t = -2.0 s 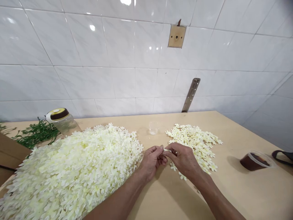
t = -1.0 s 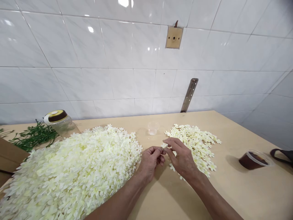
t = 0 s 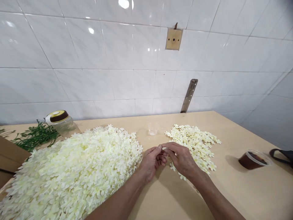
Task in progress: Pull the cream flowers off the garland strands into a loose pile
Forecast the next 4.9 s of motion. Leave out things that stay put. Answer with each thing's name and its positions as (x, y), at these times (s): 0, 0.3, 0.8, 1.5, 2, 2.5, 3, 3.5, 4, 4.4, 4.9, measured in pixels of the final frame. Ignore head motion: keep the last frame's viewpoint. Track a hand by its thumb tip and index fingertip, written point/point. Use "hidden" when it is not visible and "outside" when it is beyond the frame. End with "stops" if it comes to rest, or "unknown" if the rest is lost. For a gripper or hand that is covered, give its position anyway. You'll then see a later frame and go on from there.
right hand: (168, 149)/(161, 149) (169, 149)/(162, 142) (168, 149)/(164, 151) (168, 149)/(163, 142) (167, 151)/(162, 141) (165, 150)/(163, 147) (167, 149)/(162, 150) (166, 151)/(161, 148) (167, 150)/(162, 154) (166, 148)/(161, 145) (174, 142)/(171, 145)

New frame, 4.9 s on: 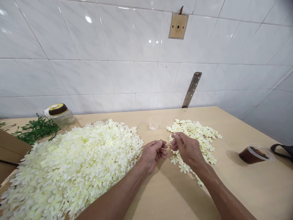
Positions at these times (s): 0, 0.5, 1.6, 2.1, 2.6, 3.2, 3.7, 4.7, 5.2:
small cream flower: hidden hidden hidden hidden (159, 144) (161, 144) (162, 142) (160, 140) (155, 138)
left hand: (164, 141)/(166, 144) (163, 141)/(166, 145) (165, 141)/(167, 144) (164, 139)/(167, 143) (161, 137)/(162, 139) (160, 136)/(163, 142) (163, 139)/(162, 142) (160, 138)/(160, 139) (153, 134)/(154, 141)
right hand: (175, 136)/(172, 139) (180, 133)/(180, 134) (176, 132)/(173, 145) (171, 137)/(166, 133) (158, 128)/(156, 128) (152, 129)/(155, 130) (154, 127)/(158, 132) unknown

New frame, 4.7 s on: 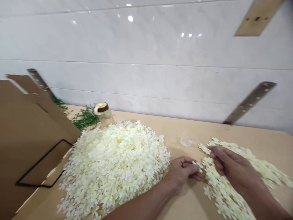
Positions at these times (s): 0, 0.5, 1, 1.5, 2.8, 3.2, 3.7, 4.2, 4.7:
small cream flower: (198, 166) (190, 160) (191, 160) (192, 162) (195, 162) (196, 164) (197, 164) (195, 162) (197, 166)
left hand: (201, 166)/(197, 163) (189, 154)/(188, 162) (188, 156)/(188, 164) (192, 157)/(192, 166) (195, 158)/(193, 162) (198, 161)/(197, 165) (198, 162)/(199, 169) (195, 160)/(195, 163) (197, 161)/(197, 169)

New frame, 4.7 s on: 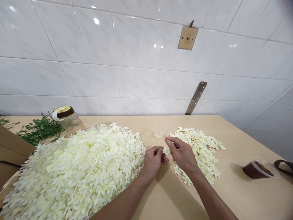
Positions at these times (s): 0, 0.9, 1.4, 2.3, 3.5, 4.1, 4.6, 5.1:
right hand: (168, 143)/(165, 141) (166, 148)/(166, 151) (168, 146)/(167, 152) (166, 143)/(163, 138) (168, 147)/(166, 151) stops

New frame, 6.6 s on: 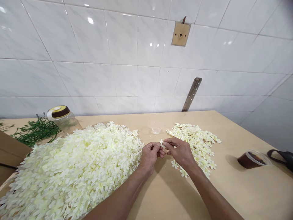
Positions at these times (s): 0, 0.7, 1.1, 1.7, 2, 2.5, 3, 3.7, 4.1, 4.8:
right hand: (164, 143)/(163, 144) (169, 137)/(169, 144) (165, 140)/(162, 139) (163, 144)/(164, 145) (165, 142)/(164, 146) (169, 137)/(170, 143) (164, 142)/(162, 136) (165, 143)/(164, 146) (166, 142)/(165, 147) (167, 142)/(169, 150)

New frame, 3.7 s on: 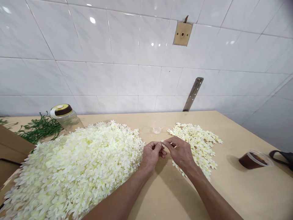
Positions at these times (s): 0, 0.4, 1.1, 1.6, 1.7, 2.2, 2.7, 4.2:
right hand: (166, 142)/(165, 145) (167, 141)/(166, 146) (168, 141)/(170, 149) (168, 139)/(169, 149) (168, 139)/(169, 148) (172, 136)/(172, 143) (167, 139)/(165, 137) (165, 143)/(163, 144)

